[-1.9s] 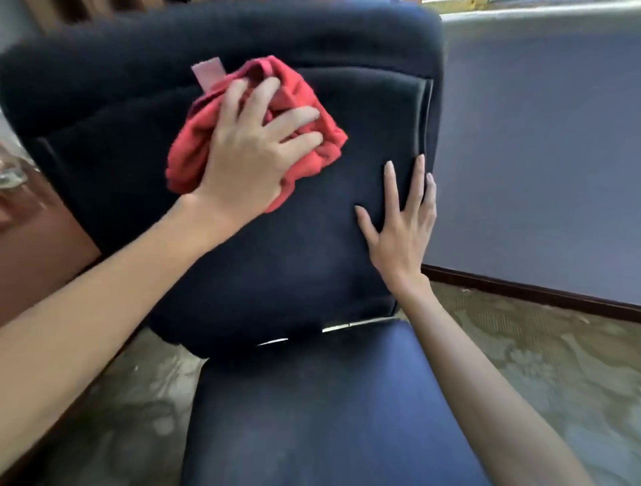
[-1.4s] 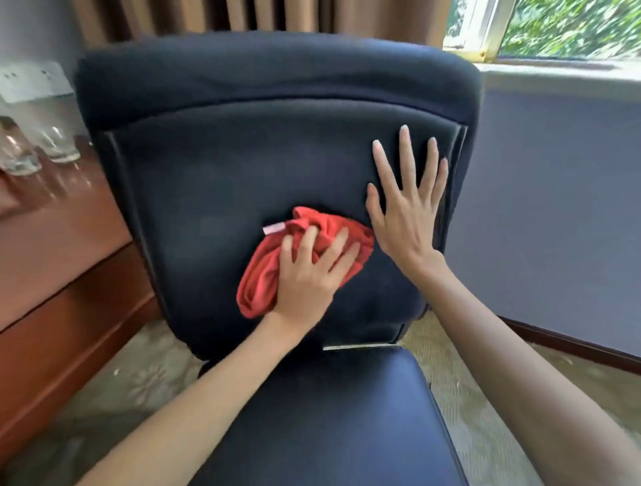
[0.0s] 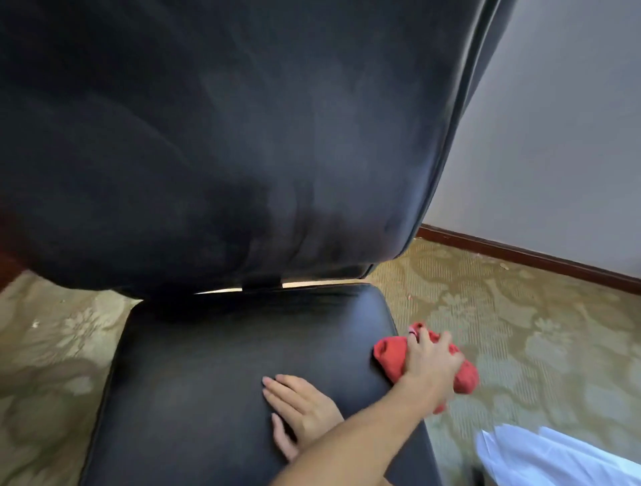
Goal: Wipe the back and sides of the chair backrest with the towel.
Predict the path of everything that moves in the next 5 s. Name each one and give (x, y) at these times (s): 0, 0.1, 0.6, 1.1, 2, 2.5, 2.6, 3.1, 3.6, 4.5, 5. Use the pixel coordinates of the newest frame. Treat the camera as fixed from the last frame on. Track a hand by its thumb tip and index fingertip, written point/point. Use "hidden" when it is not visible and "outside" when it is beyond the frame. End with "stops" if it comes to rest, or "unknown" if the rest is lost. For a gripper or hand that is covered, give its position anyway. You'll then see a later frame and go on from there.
red towel: hidden hidden (291, 317) (254, 321) outside (128, 466) (122, 460) (90, 429) outside outside hidden
black office chair: (250, 180) (250, 180) (250, 180) (250, 180) (223, 205) (202, 196) (200, 201) (146, 228) (77, 329) outside outside

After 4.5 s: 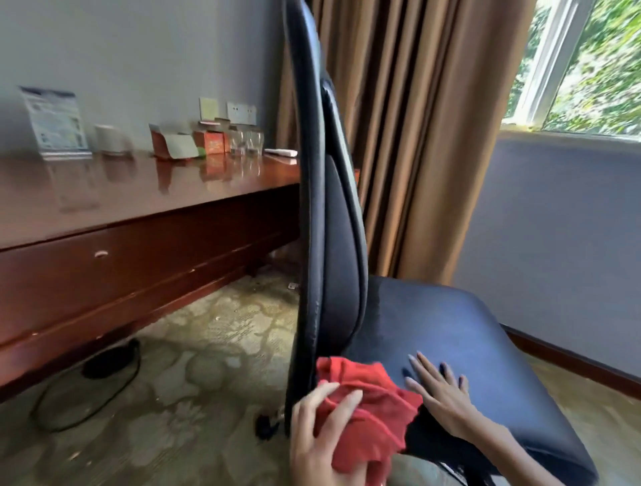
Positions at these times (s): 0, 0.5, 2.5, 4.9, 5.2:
red towel: (363, 413) (336, 184) hidden (340, 195) (365, 307)
black office chair: (335, 261) (341, 281) (342, 253) stops
left hand: (369, 434)/(383, 401) (369, 209)/(398, 179) unknown
right hand: (415, 379)/(402, 350) (365, 393)/(362, 368) unknown

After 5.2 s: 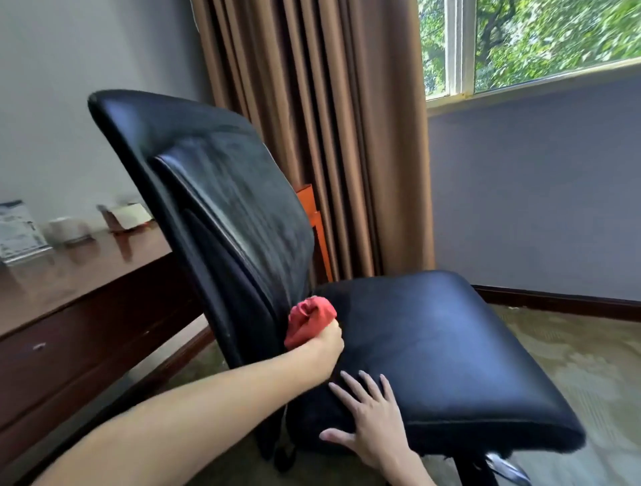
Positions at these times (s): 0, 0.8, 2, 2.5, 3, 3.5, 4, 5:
red towel: (309, 322) (266, 384) (177, 222) (256, 418) (146, 137) (266, 424) (259, 426) (245, 156)
black office chair: (260, 276) (260, 276) (243, 280) (244, 280) (242, 270) (248, 268) (235, 256) (278, 322)
left hand: (283, 336)/(285, 342) (287, 404)/(294, 413) (174, 235)/(168, 195) (270, 428)/(262, 400) (141, 143)/(133, 100) (269, 447)/(268, 417) (254, 443)/(268, 428) (237, 142)/(214, 89)
right hand: (320, 437)/(333, 403) (325, 434)/(339, 409) (267, 317)/(274, 284) (286, 311)/(281, 288) (260, 319)/(279, 273) (279, 326)/(279, 293) (207, 328)/(249, 268) (421, 270)/(410, 225)

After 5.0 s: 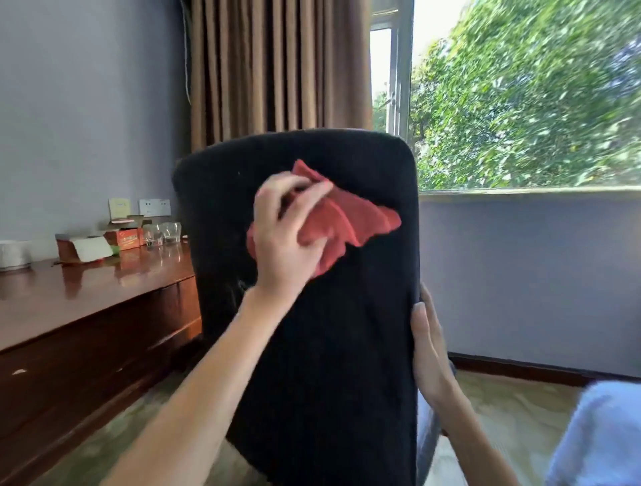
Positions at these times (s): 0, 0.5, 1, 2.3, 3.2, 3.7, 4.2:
red towel: (325, 220) (405, 411) (443, 339) (377, 264) (392, 194) (356, 171) (319, 333)
black office chair: (316, 336) (337, 327) (347, 317) (357, 325) (360, 302) stops
left hand: (319, 211)/(320, 183) (419, 427)/(417, 412) (459, 355)/(480, 334) (393, 257)/(406, 241) (404, 206)/(416, 178) (376, 166)/(375, 141) (336, 323)/(348, 313)
right hand: (417, 300)/(402, 275) (485, 269)/(450, 258) (515, 262)/(460, 259) (457, 307)/(503, 272) (439, 275)/(444, 239) (446, 275)/(453, 238) (448, 277)/(454, 242)

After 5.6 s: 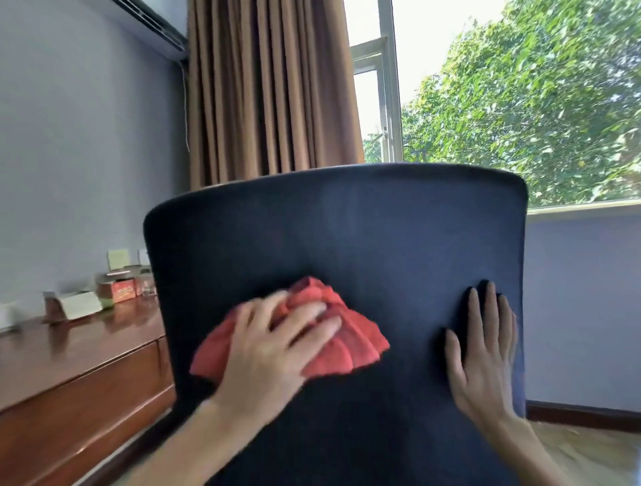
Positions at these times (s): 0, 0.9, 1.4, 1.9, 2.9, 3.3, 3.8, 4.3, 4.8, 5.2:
red towel: (295, 336) (232, 335) (352, 481) (401, 437) outside (303, 423) (173, 329) (224, 399) (303, 409) (254, 391)
black office chair: (351, 371) (351, 371) (351, 371) (351, 371) (351, 371) (351, 371) (316, 369) (348, 360) (363, 361) (378, 379)
left hand: (315, 331)/(336, 317) (246, 330)/(248, 304) (363, 464)/(391, 461) (419, 435)/(438, 424) outside (309, 420)/(310, 398) (182, 329)/(169, 312) (246, 372)/(256, 354) (343, 409)/(361, 407) (283, 398)/(280, 381)
right hand: (457, 328)/(476, 288) (402, 348)/(388, 312) (434, 361)/(421, 320) (475, 362)/(490, 327) (478, 414)/(482, 377) (395, 368)/(388, 328) (345, 367)/(335, 329) (358, 368)/(353, 328) (390, 365)/(386, 323) (428, 364)/(427, 324)

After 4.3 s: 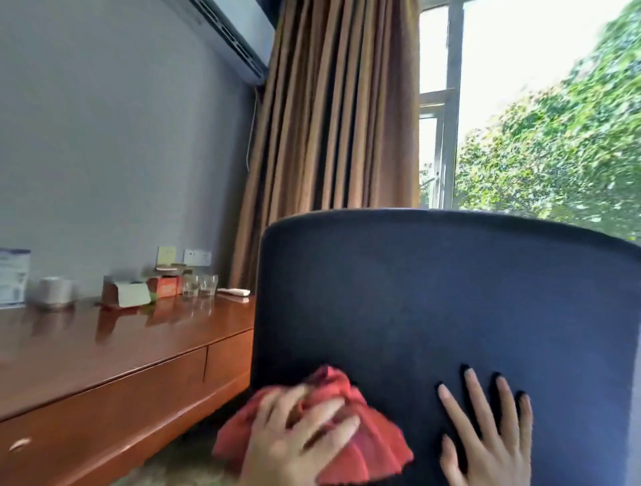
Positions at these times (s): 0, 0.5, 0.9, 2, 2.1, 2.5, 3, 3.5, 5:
red towel: (319, 429) (394, 458) (364, 428) outside outside outside (568, 379) outside outside
black office chair: (431, 411) (446, 416) (451, 438) (490, 452) (495, 453) (539, 468) (562, 484) (561, 474) outside
left hand: (338, 403)/(357, 386) (443, 469)/(460, 471) (393, 444)/(396, 424) unknown
right hand: (445, 423)/(442, 377) (483, 427)/(482, 379) (519, 434)/(518, 389) unknown

